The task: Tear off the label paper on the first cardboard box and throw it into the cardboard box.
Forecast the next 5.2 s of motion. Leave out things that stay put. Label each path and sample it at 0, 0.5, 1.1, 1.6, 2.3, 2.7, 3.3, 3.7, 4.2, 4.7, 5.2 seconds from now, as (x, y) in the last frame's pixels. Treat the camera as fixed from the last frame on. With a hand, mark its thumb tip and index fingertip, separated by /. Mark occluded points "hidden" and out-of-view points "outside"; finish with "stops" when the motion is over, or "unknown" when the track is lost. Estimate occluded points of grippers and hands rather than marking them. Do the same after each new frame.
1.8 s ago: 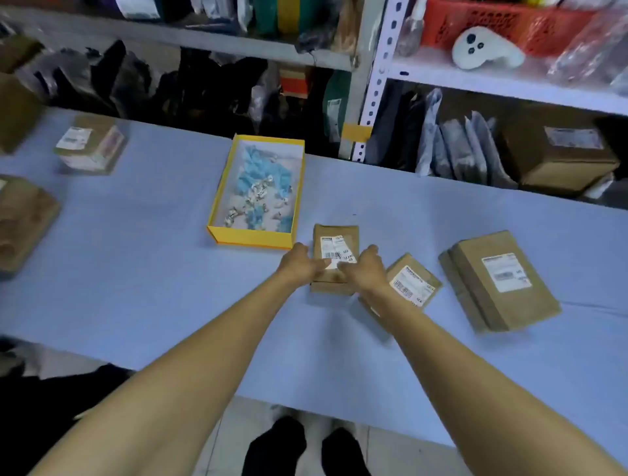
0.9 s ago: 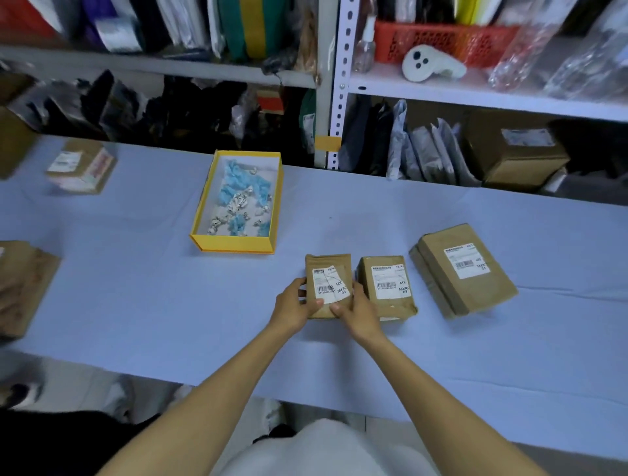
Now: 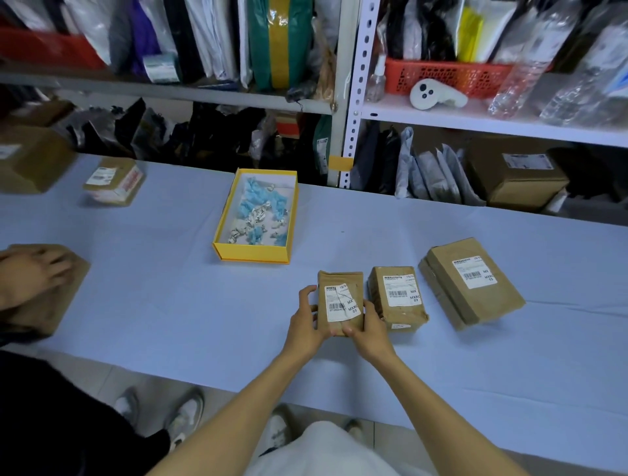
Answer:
left hand: (342, 329)/(317, 288) (342, 327)/(328, 287) (342, 323)/(334, 285) (327, 316)/(335, 293) (335, 295)/(332, 296) (334, 302)/(331, 278) (336, 302)/(337, 283) (335, 300)/(335, 288) (336, 302)/(337, 288) (338, 291)/(341, 285) (337, 300)/(333, 282)
right hand: (346, 327)/(353, 302) (349, 330)/(356, 304) (348, 330)/(359, 308) stops

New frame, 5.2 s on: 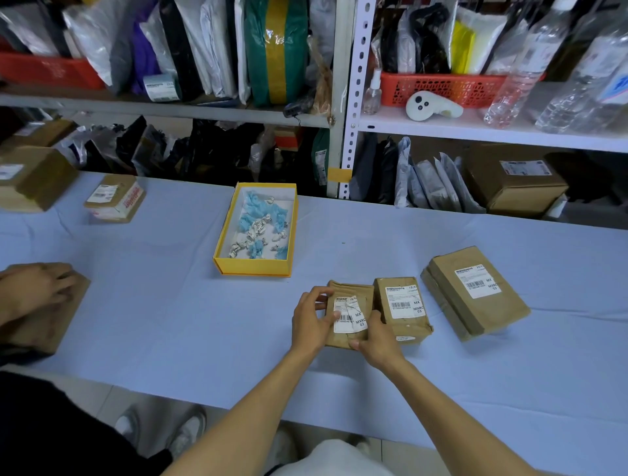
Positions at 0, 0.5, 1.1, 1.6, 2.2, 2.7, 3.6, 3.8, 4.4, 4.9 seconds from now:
creased white barcode label: (349, 315) (350, 317) (350, 316) (348, 315) (347, 316) (349, 317) (350, 317) (350, 314) (298, 268) (295, 271)
left hand: (339, 314)/(335, 295) (343, 304)/(340, 305) (341, 303)/(337, 305) (336, 302)/(332, 305) (340, 303)/(336, 307) (340, 302)/(336, 307) (339, 300)/(334, 306) (339, 299)/(334, 305) (329, 313)/(301, 275) (329, 332)/(295, 283)
right hand: (352, 341)/(365, 321) (353, 341)/(367, 320) (350, 340)/(364, 321) (350, 344)/(361, 300) (351, 353)/(356, 299) (353, 353)/(359, 299) (352, 356)/(367, 304) (354, 356)/(370, 305) (350, 345)/(362, 308) (359, 310)/(365, 312)

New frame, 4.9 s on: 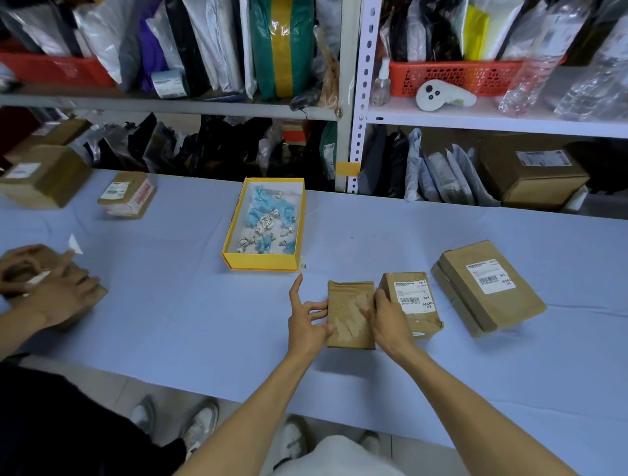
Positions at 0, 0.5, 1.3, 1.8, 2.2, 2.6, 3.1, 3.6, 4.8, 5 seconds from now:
small brown cardboard box: (350, 314) (351, 317) (353, 300) (354, 280) stops
creased white barcode label: (302, 266) (299, 266) (305, 259) (320, 244) (335, 251) (358, 258) (366, 284) (365, 288) (367, 279) (372, 272)
left hand: (336, 327)/(302, 277) (337, 328)/(303, 277) (336, 308)/(307, 268) (334, 286)/(320, 251) (336, 282)/(332, 254) (354, 262)/(350, 259) (365, 280)/(362, 283) (367, 281)/(371, 281) (367, 267)/(365, 270) (371, 269)/(370, 264)
right hand: (367, 306)/(373, 307) (350, 303)/(376, 303) (365, 298)/(375, 297) (373, 282)/(377, 283) (371, 277)/(380, 275) (358, 259)/(363, 256) (369, 284)/(373, 273) (369, 291)/(370, 279) (367, 283)/(362, 275) (373, 271)/(370, 268)

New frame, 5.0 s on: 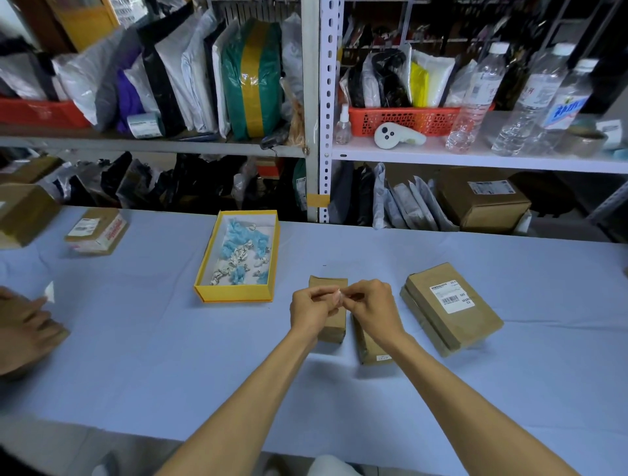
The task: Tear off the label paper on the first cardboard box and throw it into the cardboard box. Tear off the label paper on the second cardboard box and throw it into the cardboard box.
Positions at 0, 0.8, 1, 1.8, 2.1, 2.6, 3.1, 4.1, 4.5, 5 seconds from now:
creased white barcode label: (339, 297) (410, 292) (476, 308) outside outside outside outside hidden hidden hidden
left hand: (338, 295)/(338, 290) (406, 289)/(407, 289) (467, 306)/(465, 307) outside outside outside outside outside outside (605, 277)/(596, 271)
right hand: (340, 296)/(337, 294) (414, 296)/(415, 292) (478, 317)/(480, 316) outside outside outside outside outside outside outside

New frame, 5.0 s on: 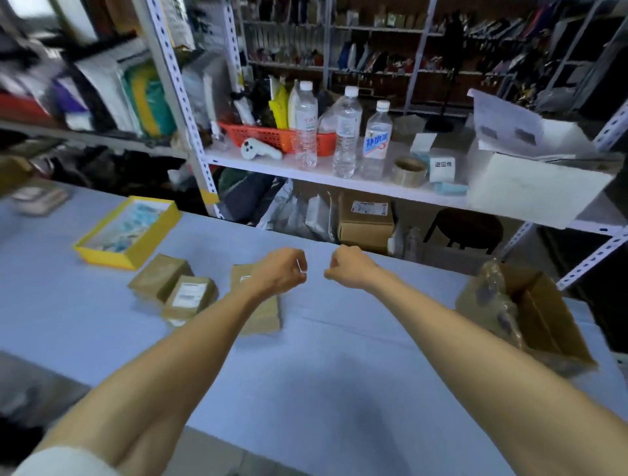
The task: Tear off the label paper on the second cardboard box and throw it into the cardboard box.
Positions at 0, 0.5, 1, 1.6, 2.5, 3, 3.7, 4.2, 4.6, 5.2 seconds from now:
small brown cardboard box with smooth white label: (189, 299) (189, 299) (189, 299) (189, 299) (197, 298) (210, 301) (206, 295) stops
left hand: (301, 274)/(304, 270) (199, 275)/(202, 274) (191, 270)/(193, 267) (183, 280)/(189, 270) (186, 307)/(190, 281) (196, 311)/(203, 281) (191, 308)/(195, 277) stops
right hand: (328, 273)/(341, 276) (230, 277)/(230, 271) (219, 272)/(218, 267) (209, 275)/(206, 275) (192, 307)/(213, 281) (209, 312)/(230, 281) (198, 317)/(222, 278) stops

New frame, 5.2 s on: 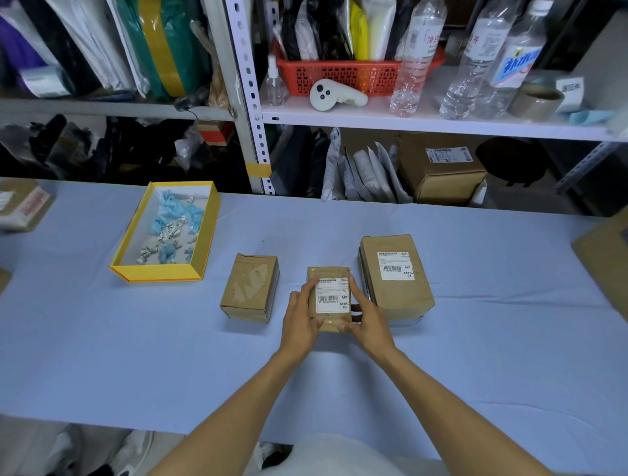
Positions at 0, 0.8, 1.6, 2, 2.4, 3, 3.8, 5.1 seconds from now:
left hand: (319, 320)/(318, 279) (321, 320)/(313, 277) (322, 318)/(315, 277) (321, 294)/(318, 283) (321, 285)/(319, 285) stops

